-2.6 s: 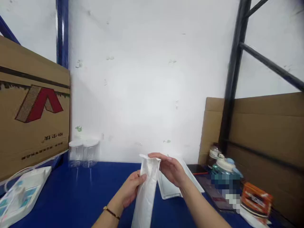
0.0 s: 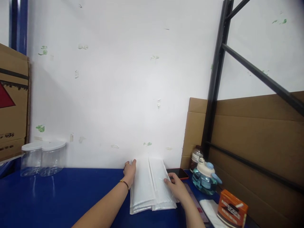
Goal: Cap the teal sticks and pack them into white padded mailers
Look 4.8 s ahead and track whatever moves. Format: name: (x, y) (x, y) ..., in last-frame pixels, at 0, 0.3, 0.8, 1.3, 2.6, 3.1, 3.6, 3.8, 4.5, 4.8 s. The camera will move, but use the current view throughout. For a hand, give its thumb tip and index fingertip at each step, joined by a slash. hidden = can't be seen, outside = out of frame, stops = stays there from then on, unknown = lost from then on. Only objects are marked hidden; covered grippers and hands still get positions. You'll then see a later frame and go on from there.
white padded mailer: (161, 184) (161, 185) (128, 189) (90, 185) (94, 182) (96, 178) (100, 206) (119, 186) (126, 172) (106, 186)
stack of white padded mailers: (146, 186) (149, 185) (113, 192) (74, 186) (77, 185) stops
left hand: (138, 160)/(133, 160) (147, 182)/(136, 168) (115, 184)/(108, 170) (76, 178)/(77, 166) (85, 187)/(86, 170) (94, 173)/(94, 162) (102, 190)/(115, 202) (112, 156)/(129, 170) (117, 171)/(120, 151) (91, 176)/(93, 156)
right hand: (165, 179)/(166, 176) (163, 186)/(164, 176) (129, 192)/(135, 178) (89, 192)/(103, 175) (102, 180)/(103, 181) (105, 170)/(102, 174) (136, 167)/(134, 165) (147, 169)/(140, 170) (145, 172)/(143, 177) (135, 189)/(132, 193)

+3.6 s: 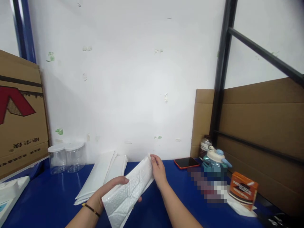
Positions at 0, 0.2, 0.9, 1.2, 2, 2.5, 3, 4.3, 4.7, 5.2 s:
white padded mailer: (129, 191) (142, 175) (146, 162) (131, 175) (123, 190) (119, 186) (121, 188) (120, 176) (126, 181) (134, 173)
left hand: (130, 178)/(142, 187) (135, 149)/(149, 161) (141, 162)/(139, 145) (119, 167)/(115, 151) (107, 188)/(106, 173) (104, 180)/(105, 171) (104, 182)/(106, 174) unknown
right hand: (153, 158)/(150, 156) (162, 159)/(156, 160) (160, 162)/(159, 166) (153, 177)/(152, 180) (142, 201)/(142, 192) (142, 195)/(142, 192) (144, 194)/(142, 192) (149, 180)/(146, 174) (148, 192)/(147, 187) (158, 187)/(158, 187)

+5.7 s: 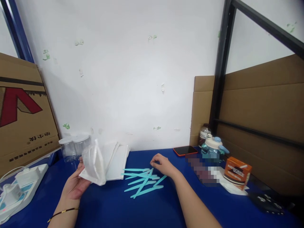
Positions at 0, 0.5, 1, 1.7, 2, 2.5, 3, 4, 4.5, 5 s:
white padded mailer: (140, 154) (146, 149) (150, 154) (150, 157) stops
teal stick: hidden hidden hidden hidden hidden (164, 164) (150, 163) (147, 166) stops
teal stick: hidden hidden hidden hidden hidden hidden hidden (151, 183) (154, 171) (147, 167)
right hand: (152, 164)/(152, 165) (165, 147)/(162, 148) (171, 155)/(167, 151) (176, 175)/(170, 167) (169, 182)/(165, 180) (177, 168)/(177, 166) (160, 166)/(161, 165) (164, 178)/(163, 174) (162, 174)/(163, 172) (164, 176)/(164, 171)

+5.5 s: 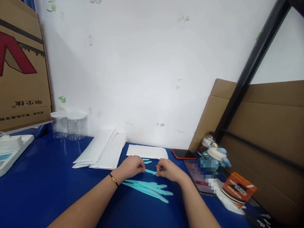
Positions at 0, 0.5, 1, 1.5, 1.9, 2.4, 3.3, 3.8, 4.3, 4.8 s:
teal stick: (150, 172) (145, 165) (145, 165) hidden hidden hidden hidden hidden hidden hidden
teal stick: (141, 182) (139, 181) (145, 172) (146, 165) (145, 166) hidden hidden hidden hidden hidden
teal stick: hidden hidden (150, 185) (146, 183) (148, 172) (145, 168) hidden hidden hidden hidden
teal stick: hidden hidden (157, 191) (157, 191) (157, 191) (157, 191) (152, 174) (142, 167) hidden hidden
teal stick: hidden hidden hidden hidden hidden hidden (145, 187) (145, 187) (148, 172) (142, 164)
left hand: (143, 169)/(143, 171) (141, 175)/(141, 172) (138, 172)/(137, 171) (144, 173)/(144, 171) (140, 168)/(141, 171) (134, 165)/(136, 167) (146, 174)/(144, 175) (137, 164)/(137, 160) (142, 169)/(143, 171) (136, 162)/(136, 162)
right hand: (159, 175)/(159, 174) (154, 184)/(154, 181) (161, 174)/(160, 174) (161, 187)/(160, 183) (161, 174)/(160, 174) (163, 171)/(163, 170) (163, 177)/(161, 177) (159, 184)/(159, 178) (160, 173)/(159, 174) (166, 168)/(164, 168)

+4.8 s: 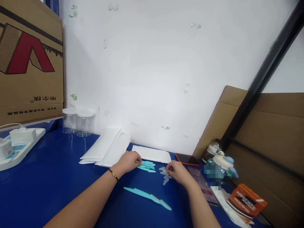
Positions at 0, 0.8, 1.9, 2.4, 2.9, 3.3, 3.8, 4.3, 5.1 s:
clear plastic cap: hidden hidden hidden hidden hidden (165, 168) (159, 162) (157, 164) (159, 190)
left hand: (140, 163)/(140, 162) (144, 185)/(145, 184) (141, 177)/(140, 177) (143, 166)/(142, 166) (137, 160)/(139, 163) (137, 163)/(138, 164) (142, 159)/(140, 162) (143, 159)/(143, 162) (141, 173)/(142, 171)
right hand: (170, 172)/(168, 172) (163, 186)/(163, 184) (160, 172)/(161, 176) (170, 166)/(169, 167) (168, 170)/(169, 171) (166, 168)/(166, 171) (161, 164)/(160, 163) (159, 165)/(158, 165) (163, 176)/(161, 177)

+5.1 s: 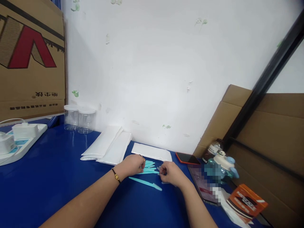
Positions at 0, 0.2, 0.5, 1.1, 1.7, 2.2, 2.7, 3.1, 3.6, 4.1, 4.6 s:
teal stick: (147, 172) (148, 172) (142, 186) stops
teal stick: hidden hidden hidden (151, 158) (153, 167) (153, 173) (151, 174) (149, 168) (152, 170) (144, 179) (144, 179)
clear plastic cap: hidden hidden hidden (160, 157) (155, 166) (158, 171) (160, 176) (162, 168) (158, 170) (158, 180) (158, 180)
left hand: (141, 171)/(143, 169) (140, 169)/(142, 170) (141, 166)/(142, 168) (149, 156)/(148, 163) (152, 166)/(148, 171) (149, 182)/(147, 178) (146, 172)/(145, 172) (145, 164)/(145, 165) (148, 170)/(147, 170) (144, 170)/(145, 165) (143, 168)/(143, 167)
right hand: (163, 175)/(161, 175) (164, 173)/(162, 174) (163, 166)/(162, 168) (165, 158)/(162, 159) (158, 167)/(155, 168) (168, 188)/(165, 182) (166, 178)/(164, 179) (165, 169)/(164, 170) (161, 170)/(159, 172) (172, 180)/(167, 178) (166, 179)/(164, 177)

